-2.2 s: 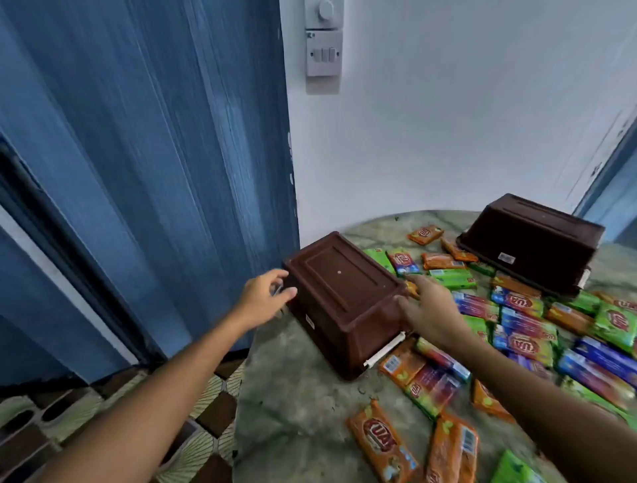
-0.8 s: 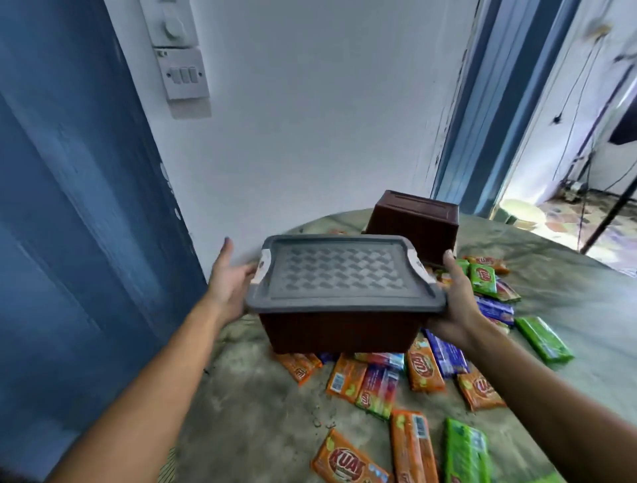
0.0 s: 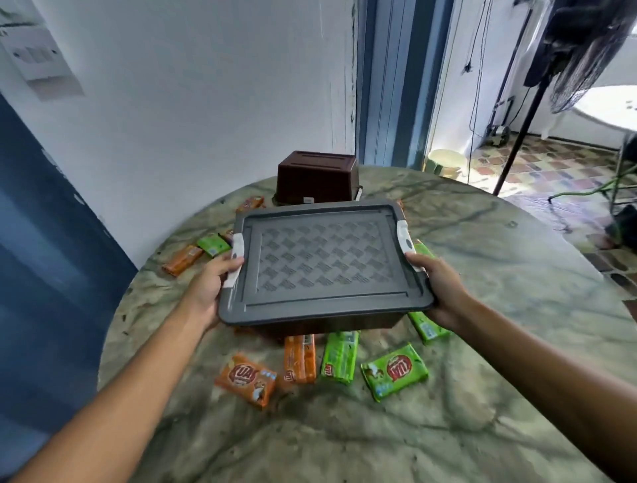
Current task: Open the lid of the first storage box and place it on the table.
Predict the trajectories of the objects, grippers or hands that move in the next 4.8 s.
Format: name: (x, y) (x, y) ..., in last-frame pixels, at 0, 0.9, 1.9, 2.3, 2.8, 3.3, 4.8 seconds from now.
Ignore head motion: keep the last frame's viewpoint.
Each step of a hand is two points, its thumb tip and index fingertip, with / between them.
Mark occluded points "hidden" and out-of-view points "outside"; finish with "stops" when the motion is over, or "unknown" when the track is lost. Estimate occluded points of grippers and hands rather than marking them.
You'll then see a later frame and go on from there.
brown storage box: (328, 323) hidden hidden hidden hidden outside outside
grey box lid: (323, 261) (435, 475) (434, 474) (434, 474) (445, 478) (453, 421) (585, 328)
left hand: (244, 260)/(257, 254) outside/(329, 463) outside/(321, 482) outside/(294, 467) outside/(313, 479) (326, 421)/(316, 412) (506, 316)/(492, 306)
right hand: (404, 256)/(388, 258) (543, 460)/(532, 466) (524, 442)/(531, 413) (557, 459)/(533, 433) (537, 441)/(554, 449) (535, 390)/(549, 397) (626, 364)/(626, 369)

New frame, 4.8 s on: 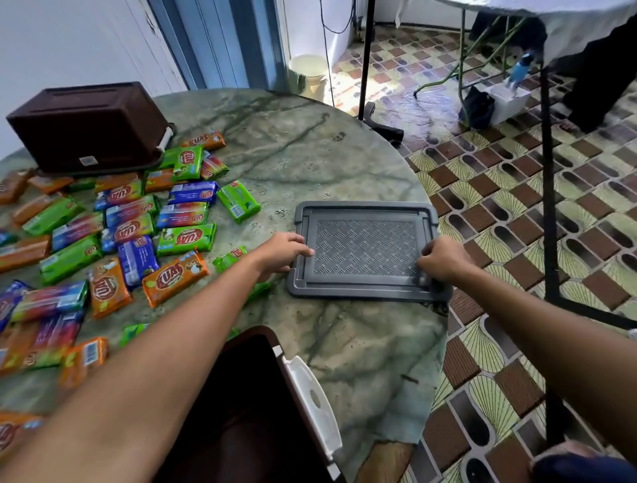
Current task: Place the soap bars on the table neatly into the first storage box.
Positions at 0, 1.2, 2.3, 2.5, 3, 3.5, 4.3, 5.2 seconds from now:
grey box lid: (365, 249) (337, 253) stops
green soap bar: (134, 335) (134, 335) (24, 359) outside (176, 477) (147, 480) stops
green soap bar: (189, 347) (189, 347) (91, 374) (145, 475) (213, 443) (230, 417) stops
orange soap bar: (84, 362) (84, 362) (84, 362) (84, 362) (84, 362) (84, 362) (95, 358) outside
orange soap bar: (175, 277) (175, 277) (175, 277) (175, 277) (175, 277) (175, 277) (172, 302) outside
left hand: (313, 251)/(307, 240) (94, 380)/(97, 359) (50, 383)/(37, 302) outside/(92, 424) outside/(170, 432) (92, 441)/(100, 417) (112, 364)/(91, 322) outside
right hand: (421, 262)/(422, 266) (145, 344)/(150, 336) (85, 418)/(96, 347) outside/(144, 447) (232, 435)/(214, 411) (108, 437)/(109, 420) (181, 316)/(167, 279) outside/(229, 453)

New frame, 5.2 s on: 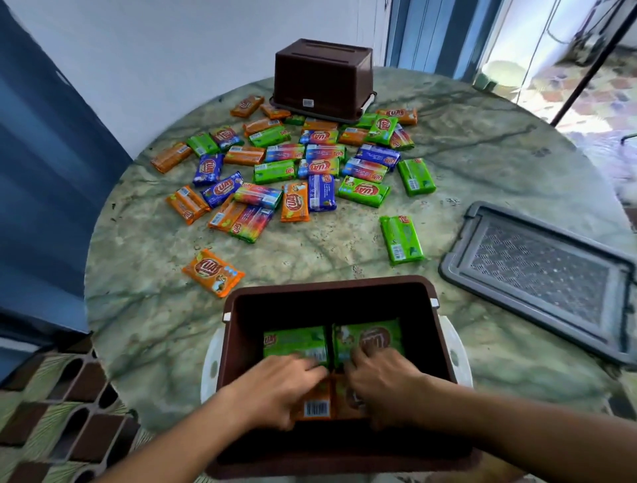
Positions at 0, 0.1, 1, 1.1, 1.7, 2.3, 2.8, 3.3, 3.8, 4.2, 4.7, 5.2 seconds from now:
brown storage box: (336, 376) (336, 376) (336, 376) (336, 376) (336, 376) (336, 376) (336, 376) (336, 376) (332, 340) (313, 294) (306, 291) (306, 291)
orange soap bar: (311, 400) (310, 402) (293, 394) stops
orange soap bar: (353, 398) (356, 399) (369, 386) stops
orange soap bar: (213, 272) (213, 272) (213, 272) (213, 272) (222, 280) (224, 248) (303, 341) (254, 260) stops
rainbow soap bar: (258, 195) (258, 195) (258, 195) (258, 195) (249, 192) (279, 228) (354, 338) (306, 254) stops
rainbow soap bar: (251, 223) (251, 223) (251, 223) (251, 223) (251, 223) (251, 223) (251, 223) (251, 223) (251, 223) (251, 223) (262, 209) (265, 218)
orange soap bar: (295, 201) (295, 201) (295, 201) (295, 201) (295, 201) (295, 201) (295, 201) (295, 201) (295, 201) (295, 201) (290, 202) (290, 214)
left hand: (302, 415)/(320, 378) (297, 423)/(315, 386) (262, 239)/(268, 207) (237, 240)/(245, 210) (204, 288)/(231, 263) (210, 267)/(226, 227) (294, 360)/(288, 329) (284, 292)/(288, 272) (269, 283)/(274, 281) (257, 235)/(255, 235) (267, 220)/(255, 212) (270, 232)/(256, 200)
right hand: (369, 406)/(356, 366) (361, 389)/(354, 368) (344, 236)/(345, 211) (348, 221)/(350, 202) (254, 201)/(251, 179) (283, 243)/(264, 200) (372, 357)/(345, 317) (358, 290)/(347, 278) (348, 271)/(344, 263) (322, 228)/(319, 223) (287, 193)/(295, 196) (279, 215)/(297, 199)

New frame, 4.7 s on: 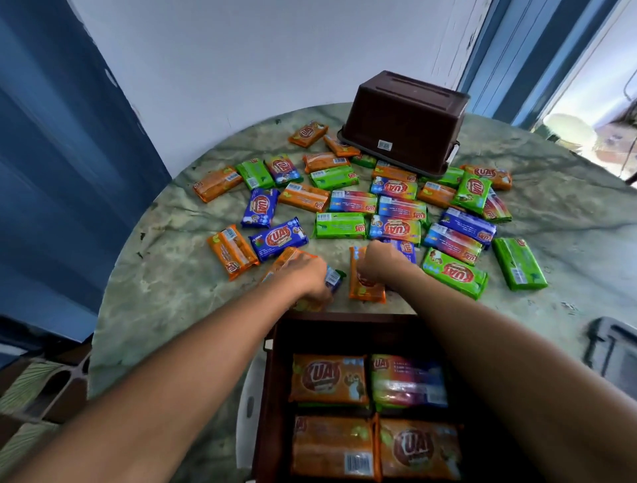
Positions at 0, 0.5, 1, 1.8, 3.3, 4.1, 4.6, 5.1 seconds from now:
rainbow soap bar: (329, 282) (328, 290) (340, 255) (337, 433) stops
orange soap bar: (365, 276) (361, 291) (381, 233) (400, 426) stops
left hand: (334, 297)/(317, 280) (333, 309)/(317, 259) (326, 297)/(346, 224) (350, 441)/(371, 388) (330, 440)/(369, 359) (372, 453)/(383, 361) (333, 438)/(374, 362) (367, 421)/(375, 380)
right hand: (361, 263)/(369, 267) (344, 284)/(365, 265) (380, 267)/(384, 207) (409, 420)/(395, 379) (411, 374)/(414, 374) (404, 415)/(421, 347) (413, 455)/(408, 398) (403, 422)/(386, 372)

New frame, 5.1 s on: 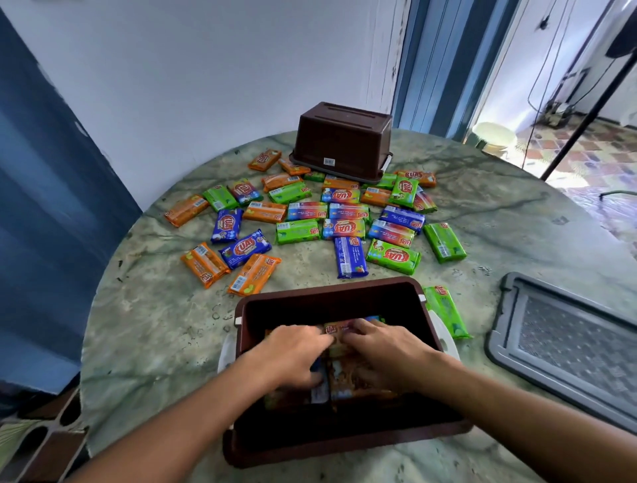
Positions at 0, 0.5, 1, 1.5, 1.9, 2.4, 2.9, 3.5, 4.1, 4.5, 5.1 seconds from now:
blue soap bar: (350, 256) (350, 256) (350, 256) (349, 274) (331, 240) (308, 334) (307, 339) (286, 340) stops
green soap bar: (393, 256) (393, 256) (393, 256) (385, 256) (392, 236) (341, 332) (341, 334) (355, 329) stops
rainbow soap bar: (391, 233) (391, 233) (391, 233) (391, 233) (391, 233) (391, 233) (391, 233) (391, 233) (391, 233) (401, 252) (383, 235)
green soap bar: (446, 312) (446, 312) (446, 312) (446, 312) (446, 312) (446, 312) (446, 312) (446, 312) (446, 312) (433, 300) (427, 242)
left hand: (325, 371)/(331, 341) (297, 299)/(301, 273) (338, 245)/(350, 238) (343, 281)/(349, 258) (337, 260)/(332, 225) (309, 348)/(297, 322) (308, 355)/(298, 329) (378, 301)/(375, 288) (405, 237)/(411, 225) (400, 263)/(403, 241) (388, 253)/(393, 216)
right hand: (353, 366)/(338, 333) (379, 264)/(372, 254) (397, 236)/(391, 230) (391, 270)/(398, 250) (396, 257)/(392, 222) (364, 341)/(347, 322) (353, 344)/(339, 325) (394, 298)/(377, 284) (441, 278)/(441, 270) (422, 312)/(440, 277) (426, 268)/(432, 213)

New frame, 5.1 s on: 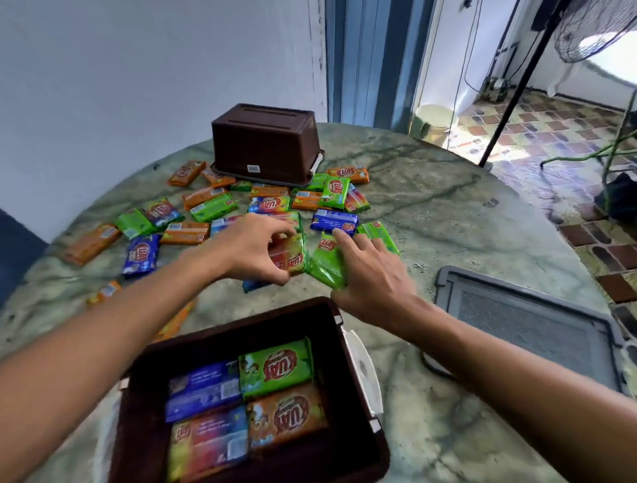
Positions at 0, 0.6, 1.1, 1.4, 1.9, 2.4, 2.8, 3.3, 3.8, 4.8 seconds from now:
brown storage box: (249, 400) (249, 400) (249, 400) (249, 400) (249, 400) (249, 400) (249, 400) (249, 400) (256, 397) (212, 394)
rainbow soap bar: (281, 259) (204, 456) (197, 464) stops
green soap bar: (328, 261) (288, 402) (294, 403) stops
left hand: (290, 278)/(297, 232) (217, 470)/(214, 421) (229, 476)/(239, 370) (234, 458)/(239, 365) (241, 454)/(242, 365) (241, 455)/(238, 366) (236, 456)/(239, 366) (127, 376)/(119, 355) (97, 373)/(125, 382) (106, 327)/(128, 289)
right hand: (333, 288)/(334, 225) (279, 448)/(251, 396) (312, 457)/(285, 370) (280, 401)/(286, 374) (298, 427)/(245, 359) (317, 442)/(257, 358) (294, 436)/(243, 364) (273, 304)/(272, 273) (285, 306)/(293, 331) (159, 311)/(143, 306)

